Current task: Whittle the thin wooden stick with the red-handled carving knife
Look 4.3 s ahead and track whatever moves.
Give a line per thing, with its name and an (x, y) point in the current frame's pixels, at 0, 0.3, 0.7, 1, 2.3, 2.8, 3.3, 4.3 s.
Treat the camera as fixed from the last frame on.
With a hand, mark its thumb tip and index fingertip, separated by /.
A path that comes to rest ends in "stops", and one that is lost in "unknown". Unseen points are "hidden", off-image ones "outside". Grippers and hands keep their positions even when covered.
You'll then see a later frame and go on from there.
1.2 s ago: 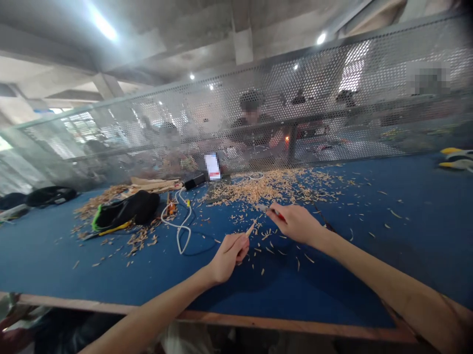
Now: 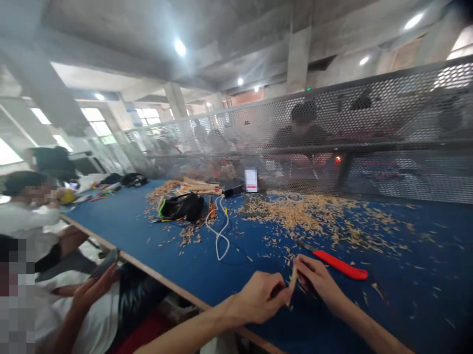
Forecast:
thin wooden stick: (292, 283) (292, 281) (291, 277) (282, 264) (268, 233) (271, 236) (276, 234) (281, 238)
red-handled carving knife: (334, 263) (334, 263) (334, 263) (334, 263) (316, 245) (318, 249) (309, 244) (313, 250)
white charging cable: (220, 230) (220, 230) (230, 230) (231, 226) stops
left hand: (285, 293)/(280, 300) (237, 258)/(236, 265) (231, 225)/(233, 222) (273, 240)/(275, 245) (272, 234)/(270, 236) (279, 235)/(272, 233) (277, 234)/(272, 244) (282, 240)/(281, 250)

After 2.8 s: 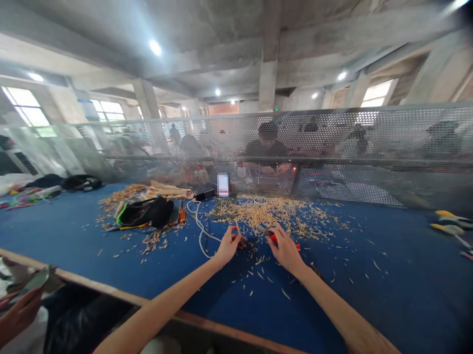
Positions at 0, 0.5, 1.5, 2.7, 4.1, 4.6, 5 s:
thin wooden stick: (239, 232) (243, 229) (247, 233) (248, 234) (255, 235) stops
red-handled carving knife: (276, 240) (271, 237) (273, 242) (273, 243) (268, 247) (274, 241) (268, 248)
left hand: (245, 230)/(240, 230) (244, 229)/(240, 239) (247, 234)/(247, 243) (249, 234)/(248, 242) (255, 238)/(255, 246) (255, 239)/(257, 240) (255, 240)/(256, 246)
right hand: (269, 235)/(267, 231) (266, 235)/(263, 231) (266, 236)/(266, 236) (265, 237)/(266, 237) (262, 242)/(266, 241) (269, 234)/(274, 237) (259, 245)/(260, 244)

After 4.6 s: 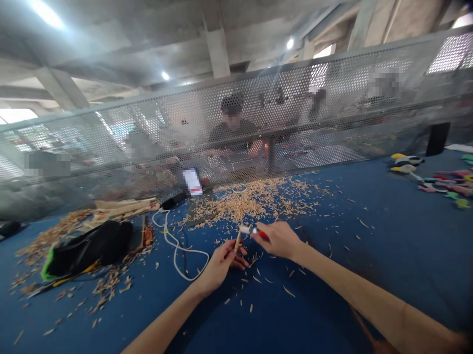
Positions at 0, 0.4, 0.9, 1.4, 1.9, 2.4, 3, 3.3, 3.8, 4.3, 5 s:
red-handled carving knife: (263, 235) (258, 246) (260, 245) (266, 236) (259, 247) (257, 251) (258, 248) (260, 241) (278, 212) (254, 251) (257, 247)
left hand: (240, 247)/(244, 244) (240, 249)/(244, 252) (242, 248)/(244, 257) (243, 250)/(246, 254) (241, 251)/(245, 255) (238, 249)/(242, 254) (240, 248)/(244, 252) (239, 244)/(240, 252) (240, 248)/(246, 247) (239, 248)/(238, 254) (242, 251)/(240, 263)
right hand: (256, 233)/(261, 233) (247, 249)/(248, 246) (248, 246)/(253, 244) (257, 232)/(262, 230) (247, 247)/(251, 246) (246, 251)/(251, 251) (247, 250)/(252, 246) (250, 243)/(254, 238) (269, 213)/(273, 216) (242, 249)/(249, 248) (246, 249)/(255, 249)

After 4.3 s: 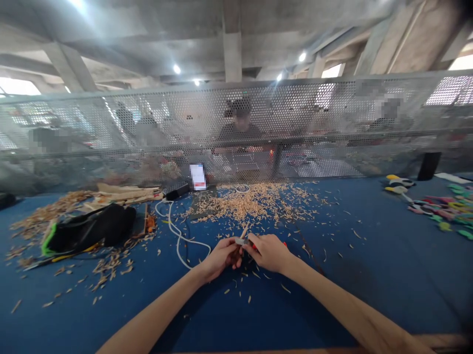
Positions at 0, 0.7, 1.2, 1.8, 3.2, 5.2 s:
thin wooden stick: (242, 236) (247, 237) (248, 235) (244, 237) (243, 238) (233, 230)
red-handled carving knife: (256, 247) (259, 244) (261, 236) (270, 229) (259, 249) (252, 233)
left hand: (244, 241)/(241, 248) (247, 244)/(243, 255) (250, 243)/(244, 253) (250, 247)/(246, 250) (251, 251)/(245, 254) (243, 244)/(232, 243)
right hand: (245, 244)/(250, 244) (248, 244)/(256, 246) (253, 235)/(260, 235) (263, 227)/(262, 228) (248, 248)/(249, 248) (249, 233)/(248, 229)

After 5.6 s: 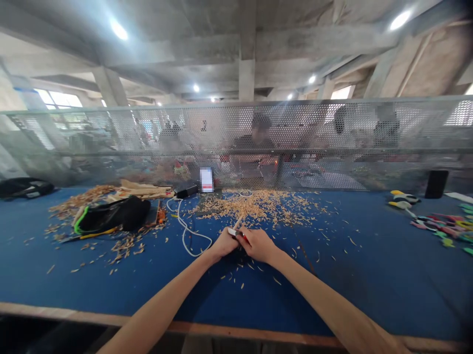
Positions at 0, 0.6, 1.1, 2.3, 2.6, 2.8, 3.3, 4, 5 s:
thin wooden stick: (236, 225) (240, 225) (241, 224) (244, 227) (245, 226) (246, 226) (242, 219) (245, 226) (243, 224)
red-handled carving knife: (243, 237) (250, 233) (252, 230) (257, 225) (257, 225) (257, 225) (253, 232) stops
right hand: (239, 237)/(239, 234) (242, 233)/(246, 230) (243, 233)/(247, 229) (245, 225)/(247, 226) (246, 223)/(246, 228) (246, 223)/(246, 229) (247, 230)/(250, 234) (247, 233)/(251, 234) (244, 231)/(242, 228)

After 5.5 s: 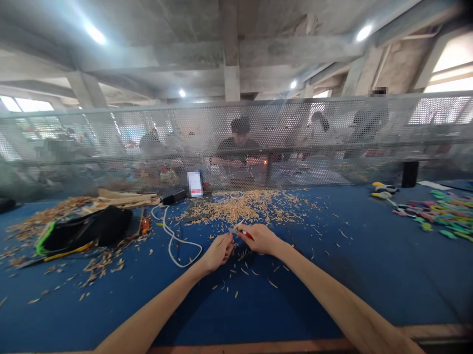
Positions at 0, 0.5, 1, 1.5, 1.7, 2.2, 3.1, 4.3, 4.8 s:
thin wooden stick: (234, 229) (234, 228) (230, 224) (234, 228) (236, 228) (235, 230) (235, 229) (223, 220) (238, 231)
red-handled carving knife: (248, 235) (248, 232) (259, 223) (246, 238) (247, 237) (247, 234) (253, 225) (259, 222) (254, 226)
left hand: (235, 230)/(228, 245) (235, 229)/(229, 243) (232, 230)/(229, 241) (236, 233)/(233, 243) (237, 233)/(234, 243) (237, 232)/(234, 240) (229, 234)/(229, 245) (220, 228)/(222, 238) (238, 239)/(236, 248)
right hand: (238, 234)/(236, 231) (238, 233)/(238, 229) (252, 220)/(252, 220) (236, 237)/(236, 235) (237, 237)/(235, 233) (238, 234)/(237, 231) (248, 223)/(251, 226) (253, 221)/(255, 222) (241, 221)/(241, 228)

